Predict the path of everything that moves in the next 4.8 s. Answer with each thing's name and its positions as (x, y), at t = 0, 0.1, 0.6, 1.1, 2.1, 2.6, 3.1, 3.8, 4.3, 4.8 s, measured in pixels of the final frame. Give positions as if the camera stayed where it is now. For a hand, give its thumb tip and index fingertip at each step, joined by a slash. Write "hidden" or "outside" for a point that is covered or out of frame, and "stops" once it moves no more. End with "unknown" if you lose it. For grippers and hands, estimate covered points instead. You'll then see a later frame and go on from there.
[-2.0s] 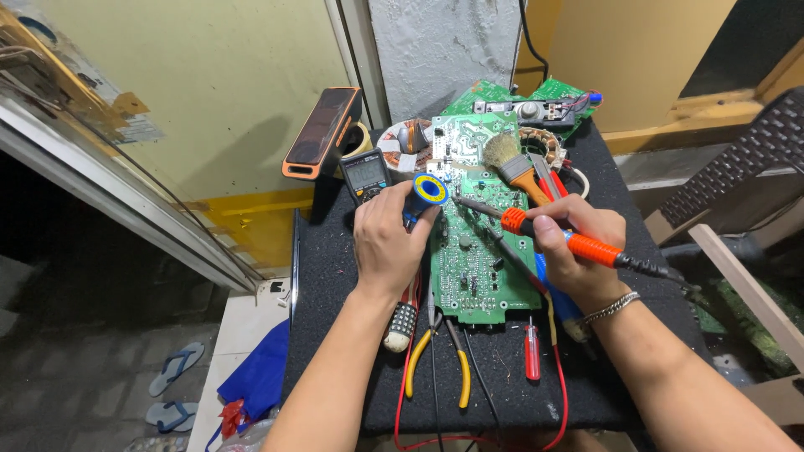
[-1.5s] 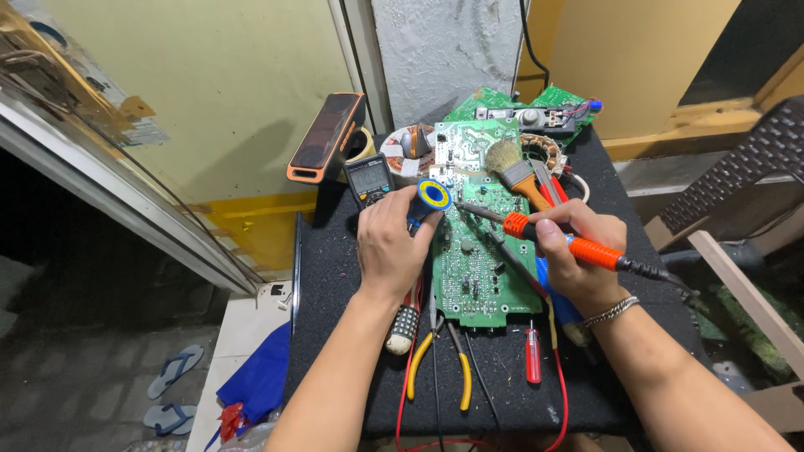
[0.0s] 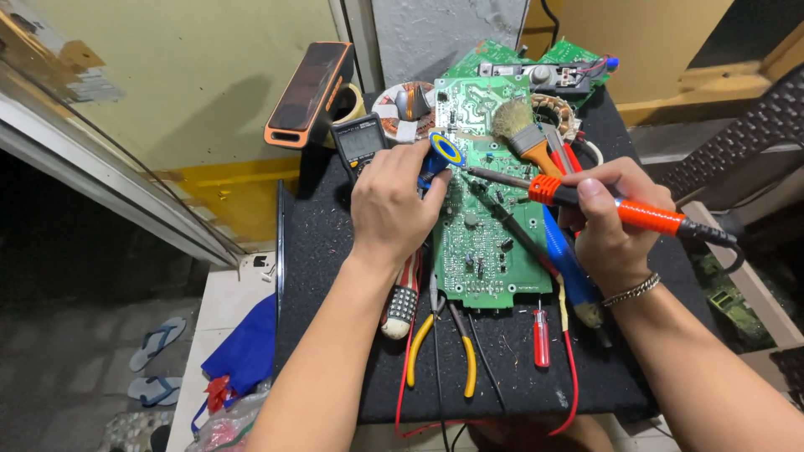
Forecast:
blue solder wire spool with yellow label: (441, 156) (441, 156) (442, 156) (443, 158) (440, 155) (443, 157) (442, 158) (431, 151) (412, 146) (422, 149)
left hand: (444, 172)/(428, 145) (445, 172)/(428, 145) (444, 173)/(430, 145) (446, 175)/(431, 146) (443, 172)/(429, 143) (447, 176)/(433, 147) (446, 176)/(431, 146) (438, 166)/(422, 142) (422, 158)/(401, 137) (430, 166)/(407, 141)
right hand: (588, 179)/(568, 184) (586, 179)/(567, 185) (581, 184)/(563, 188) (579, 186)/(561, 189) (580, 192)/(562, 187) (573, 194)/(555, 189) (573, 194)/(555, 189) (580, 193)/(561, 187) (586, 185)/(563, 180) (574, 184)/(552, 179)

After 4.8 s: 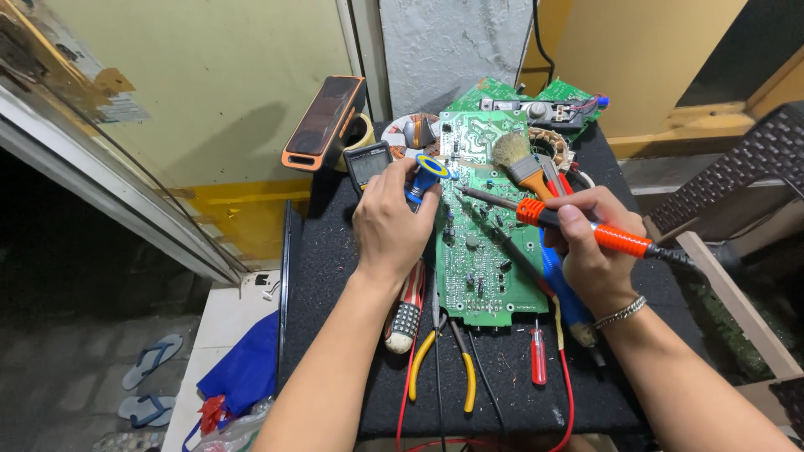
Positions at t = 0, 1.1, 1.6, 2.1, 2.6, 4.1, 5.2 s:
orange soldering iron: (572, 226) (564, 230) (564, 233) (559, 239) (552, 247) (563, 239) (575, 227)
right hand: (567, 209)/(547, 205) (553, 214)/(538, 211) (551, 218)/(537, 214) (545, 225)/(534, 219) (538, 234)/(527, 226) (552, 224)/(538, 217) (570, 219)/(558, 198)

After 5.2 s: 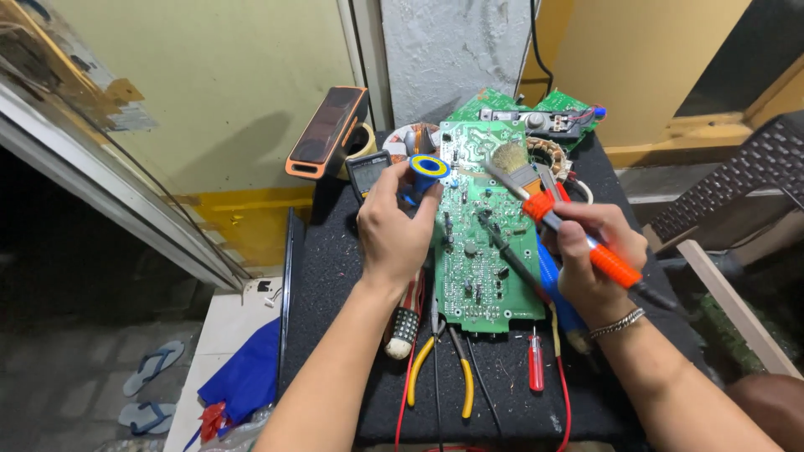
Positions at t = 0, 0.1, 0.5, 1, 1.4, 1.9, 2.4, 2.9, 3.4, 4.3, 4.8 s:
blue solder wire spool with yellow label: (426, 175) (438, 175) (485, 202) (490, 213) (398, 170) (417, 185) (428, 189) (431, 191) stops
orange soldering iron: (572, 234) (572, 219) (561, 215) (570, 217) (581, 214) (579, 218) (574, 221) (571, 223) (570, 224) stops
left hand: (436, 188)/(417, 170) (451, 189)/(432, 171) (503, 216)/(487, 197) (517, 234)/(493, 213) (414, 184)/(389, 167) (424, 198)/(406, 180) (429, 205)/(418, 188) (434, 207)/(421, 189) stops
right hand: (567, 226)/(556, 206) (560, 221)/(553, 191) (531, 214)/(540, 183) (542, 207)/(550, 188) (572, 202)/(565, 185) (575, 196)/(565, 212) (569, 200)/(559, 216) (564, 203)/(555, 218) (563, 204)/(555, 220) (561, 205)/(553, 219) (558, 208)/(549, 215)

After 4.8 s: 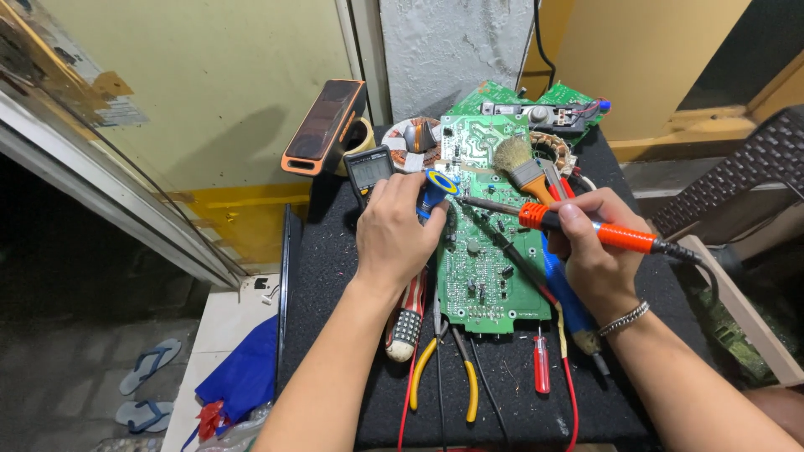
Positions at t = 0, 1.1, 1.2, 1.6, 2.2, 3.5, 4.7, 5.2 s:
right hand: (566, 205)/(556, 213) (558, 216)/(548, 216) (559, 216)/(548, 217) (562, 214)/(551, 217) (562, 215)/(549, 215) (563, 218)/(552, 214) (555, 220)/(543, 218) (563, 217)/(550, 216)

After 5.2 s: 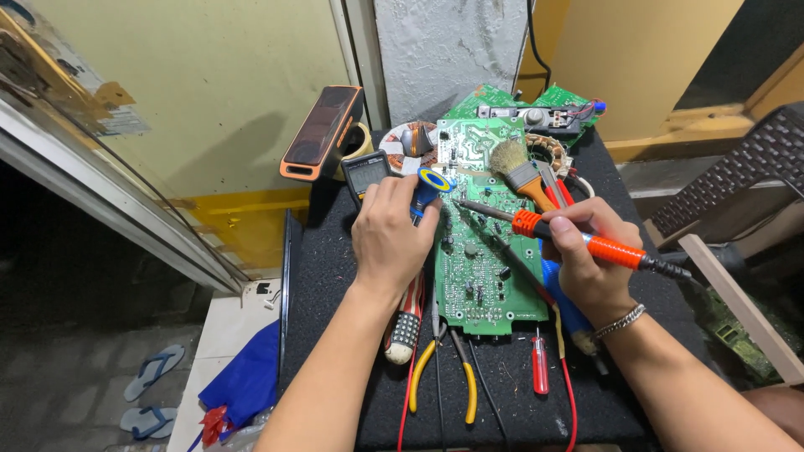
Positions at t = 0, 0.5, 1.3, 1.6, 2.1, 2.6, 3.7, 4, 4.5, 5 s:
blue solder wire spool with yellow label: (430, 188) (434, 191) (435, 190) (435, 190) (429, 188) (429, 187) (427, 186) (425, 185) (407, 174) (408, 173)
orange soldering iron: (569, 236) (568, 236) (567, 236) (564, 237) (570, 234) (572, 233) (563, 236) (563, 235) (558, 244) (552, 254)
left hand: (434, 204)/(418, 181) (438, 206)/(421, 183) (440, 207)/(424, 182) (439, 207)/(424, 182) (435, 205)/(418, 179) (434, 204)/(417, 179) (434, 204)/(415, 180) (433, 203)/(414, 179) (417, 182)/(397, 168) (419, 181)/(396, 166)
right hand: (558, 218)/(546, 218) (556, 218)/(545, 218) (557, 219)/(545, 218) (556, 222)/(544, 220) (561, 213)/(549, 218) (558, 214)/(547, 214) (552, 220)/(539, 217) (551, 221)/(538, 218) (546, 230)/(535, 227) (534, 238)/(527, 236)

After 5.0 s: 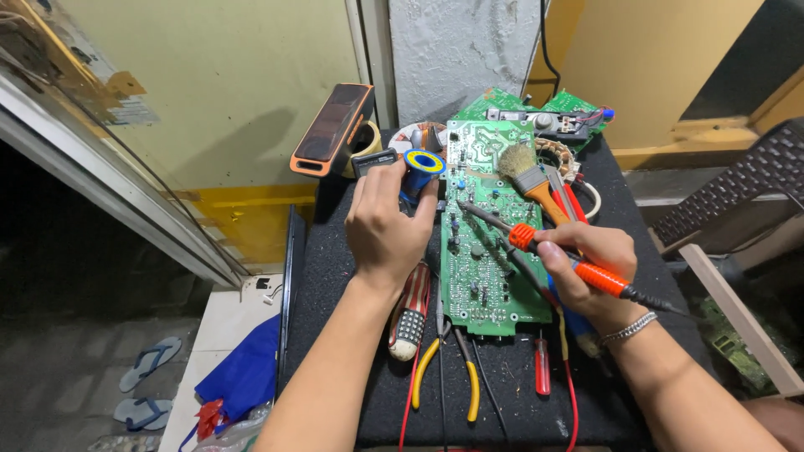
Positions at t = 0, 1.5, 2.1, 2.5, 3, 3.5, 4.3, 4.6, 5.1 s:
blue solder wire spool with yellow label: (420, 172) (491, 208) (428, 170) stops
orange soldering iron: (560, 257) (561, 220) (592, 210) (583, 226) (578, 230) stops
left hand: (430, 181)/(408, 165) (502, 222)/(483, 196) (451, 181)/(428, 166) (431, 187)/(414, 170) (434, 190)/(417, 177) stops
right hand: (543, 241)/(536, 239) (525, 222)/(535, 191) (572, 207)/(572, 182) (578, 209)/(562, 211) (572, 213)/(556, 216) (583, 212)/(564, 214) stops

